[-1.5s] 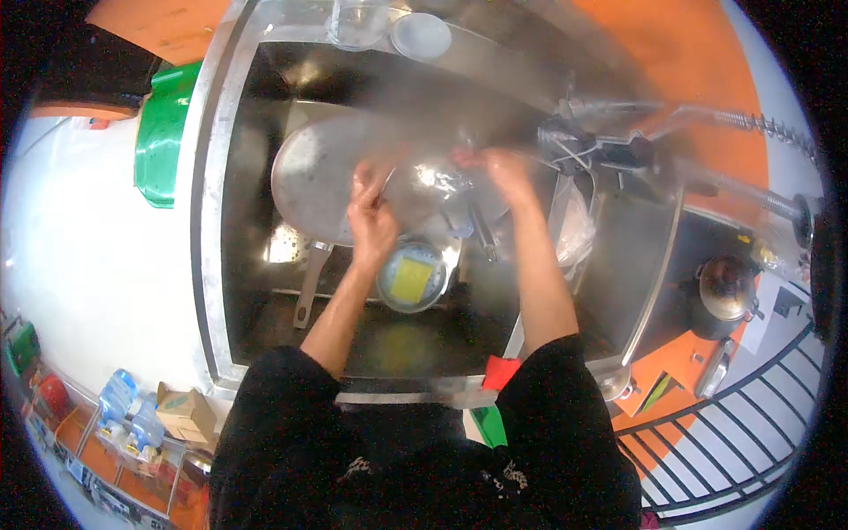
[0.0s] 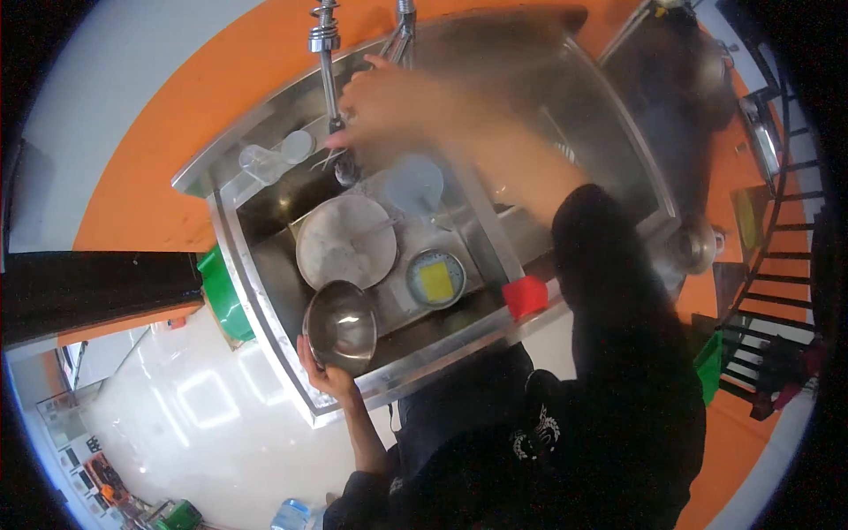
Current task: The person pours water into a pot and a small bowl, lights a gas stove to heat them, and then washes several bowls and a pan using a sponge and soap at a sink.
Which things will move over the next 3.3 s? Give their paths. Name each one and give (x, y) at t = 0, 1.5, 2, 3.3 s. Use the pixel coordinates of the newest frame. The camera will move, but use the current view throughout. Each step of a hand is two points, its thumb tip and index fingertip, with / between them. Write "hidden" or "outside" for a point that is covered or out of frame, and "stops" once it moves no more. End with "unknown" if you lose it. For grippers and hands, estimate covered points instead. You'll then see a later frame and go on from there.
stainless steel bowl: (341, 327) (397, 366) (397, 373) (387, 344)
chrome swivel faucet: (335, 122) (508, 90) (521, 97) (521, 97)
left hand: (322, 351)/(304, 339) (396, 402)/(365, 397) (393, 407)/(364, 407) (377, 377)/(355, 363)
right hand: (337, 147)/(360, 114) (513, 73)/(476, 55) (459, 69)/(447, 70) (541, 180)/(558, 185)

